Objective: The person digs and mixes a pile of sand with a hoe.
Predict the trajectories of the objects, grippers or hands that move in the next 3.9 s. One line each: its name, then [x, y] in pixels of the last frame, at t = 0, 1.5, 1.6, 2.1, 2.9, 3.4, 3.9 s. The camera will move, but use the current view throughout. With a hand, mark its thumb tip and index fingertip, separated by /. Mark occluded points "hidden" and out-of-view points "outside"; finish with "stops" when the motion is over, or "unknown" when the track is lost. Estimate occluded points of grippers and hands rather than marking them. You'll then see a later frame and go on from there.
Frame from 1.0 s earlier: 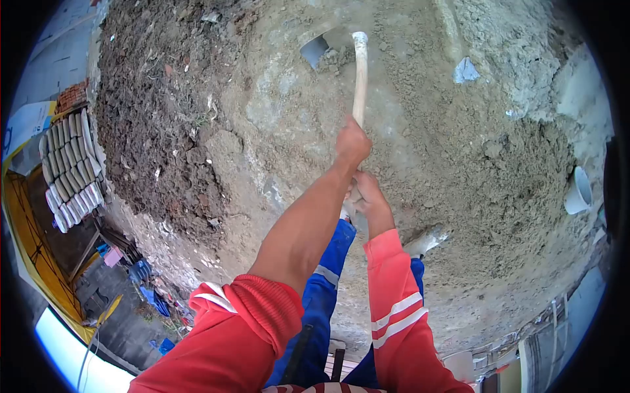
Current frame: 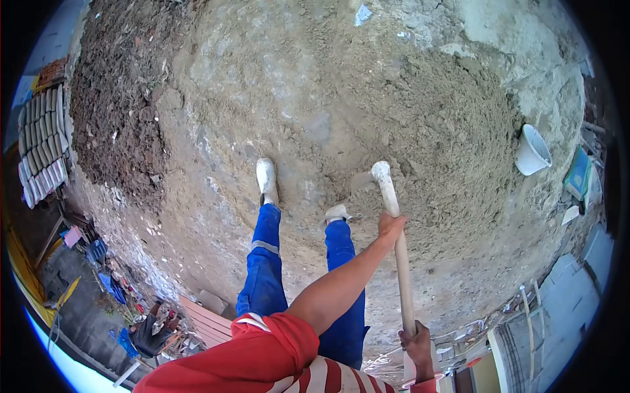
wooden-handled hoe: [394, 214] [299, 171] [341, 193] [438, 279] [326, 128] [382, 209] [459, 324]
left hand: [406, 215]/[398, 216] [319, 193]/[297, 181] [357, 214]/[335, 202] [450, 279]/[445, 281] [337, 145]/[323, 137] [390, 216]/[377, 209] [487, 339]/[479, 334]
right hand: [400, 333]/[406, 331] [315, 232]/[317, 235] [352, 255]/[353, 257] [439, 364]/[450, 356] [337, 200]/[347, 190] [391, 280]/[393, 280] [442, 349]/[451, 344]

